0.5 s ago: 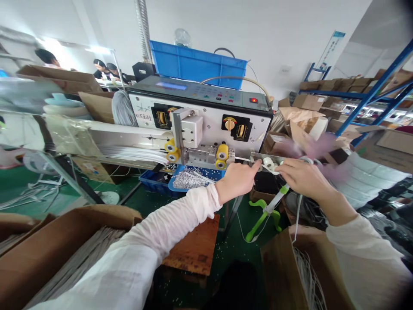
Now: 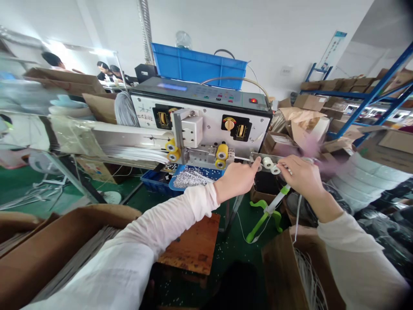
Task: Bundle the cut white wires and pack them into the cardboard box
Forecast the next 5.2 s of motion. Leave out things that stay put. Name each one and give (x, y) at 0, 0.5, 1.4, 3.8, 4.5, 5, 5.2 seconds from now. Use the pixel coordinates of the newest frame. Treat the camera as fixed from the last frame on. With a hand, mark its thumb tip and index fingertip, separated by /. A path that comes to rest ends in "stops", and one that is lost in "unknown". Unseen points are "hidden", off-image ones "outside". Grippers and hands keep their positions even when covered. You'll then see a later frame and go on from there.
long white feed cable: (299, 200) (301, 204) (303, 199) (276, 208) stops
left hand: (252, 175)/(259, 158) (245, 176)/(249, 161) (257, 168)/(257, 164) (184, 293)/(193, 284) (140, 294)/(153, 282) (154, 275)/(165, 267) (156, 280)/(166, 273)
right hand: (280, 165)/(278, 166) (279, 160)/(280, 162) (297, 180)/(288, 177) unknown

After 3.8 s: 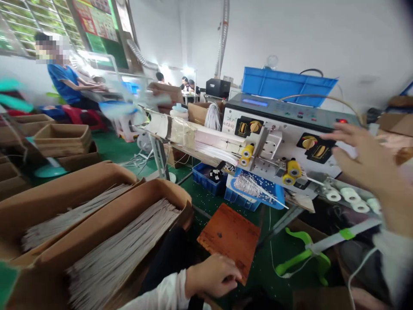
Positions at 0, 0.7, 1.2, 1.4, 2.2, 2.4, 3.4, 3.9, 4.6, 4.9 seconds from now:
bundle of cut white wires: (216, 152) (216, 152) (216, 152) (216, 152) (216, 152) (216, 152) (221, 154) (220, 184) (224, 240) (222, 244)
left hand: (234, 286)/(241, 284) (199, 265)/(208, 261) (211, 256)/(218, 253) (211, 261)/(218, 259) (212, 257)/(219, 255) (208, 227)/(215, 222) (221, 157)/(224, 147) (219, 178)/(222, 183) (239, 232)/(240, 237) (233, 241)/(239, 250)

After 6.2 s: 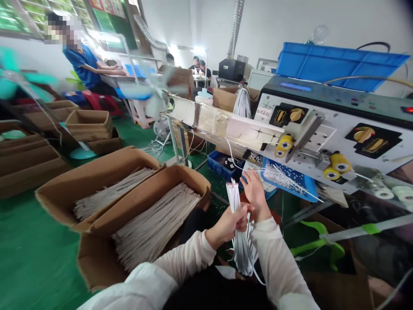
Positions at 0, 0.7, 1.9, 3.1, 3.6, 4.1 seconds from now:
bundle of cut white wires: (239, 226) (243, 224) (270, 219) (260, 224) (245, 224) (240, 222)
left hand: (247, 206)/(251, 211) (254, 200)/(261, 205) (296, 193)/(300, 199) (286, 212)/(273, 214) (261, 209)/(257, 217) (255, 201)/(248, 207)
right hand: (252, 172)/(251, 168) (260, 214)/(258, 228) (270, 213)/(264, 218) (281, 188)/(281, 188) unknown

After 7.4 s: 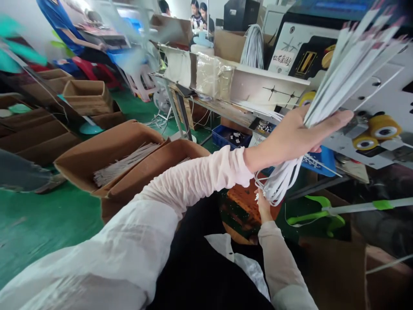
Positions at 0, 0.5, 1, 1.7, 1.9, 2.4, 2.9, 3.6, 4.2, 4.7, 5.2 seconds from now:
bundle of cut white wires: (307, 133) (220, 159) (220, 225) (234, 209) (235, 206) (219, 210) (214, 201) (212, 203) (198, 191) (215, 193) (213, 195)
small bunch of white wires: (261, 110) (261, 110) (261, 110) (261, 110) (261, 110) (261, 110) (261, 110) (261, 109) (242, 135) (236, 176) hidden
left hand: (344, 110)/(350, 124) (230, 117)/(226, 131) unknown

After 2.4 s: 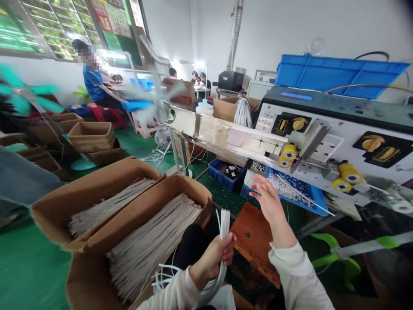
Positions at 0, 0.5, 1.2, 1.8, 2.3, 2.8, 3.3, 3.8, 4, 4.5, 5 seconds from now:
bundle of cut white wires: (221, 263) (215, 252) (213, 254) (200, 241) (218, 244) (215, 245) (215, 247) (214, 252) (211, 249) (235, 252) (244, 266)
small bunch of white wires: (253, 155) (253, 155) (254, 154) (240, 182) (238, 223) hidden hidden hidden hidden hidden hidden
few white wire strands: hidden hidden hidden hidden hidden (252, 157) (252, 157) (255, 155) (253, 162) (245, 248) hidden
left hand: (234, 233)/(235, 240) (225, 225)/(229, 229) (222, 227)/(227, 232) (214, 210)/(218, 217) (234, 221)/(244, 232) (225, 222)/(231, 225) (224, 226)/(230, 225) (223, 228)/(229, 230) (220, 226)/(227, 227) (245, 234)/(253, 241) (252, 247)/(263, 252)
right hand: (258, 184)/(256, 177) (258, 165)/(259, 163) (266, 153)/(265, 149) (247, 204)/(239, 198) (241, 208)/(235, 217) (261, 159)/(260, 169) (262, 164)/(263, 163) (265, 155)/(266, 152) (265, 166)/(259, 162) (247, 227)/(242, 230) (255, 224)/(257, 206)

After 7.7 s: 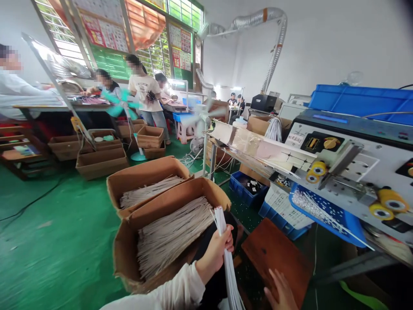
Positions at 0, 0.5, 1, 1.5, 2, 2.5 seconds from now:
bundle of cut white wires: (227, 257) (227, 250) (228, 251) (227, 250) (232, 241) (234, 244)

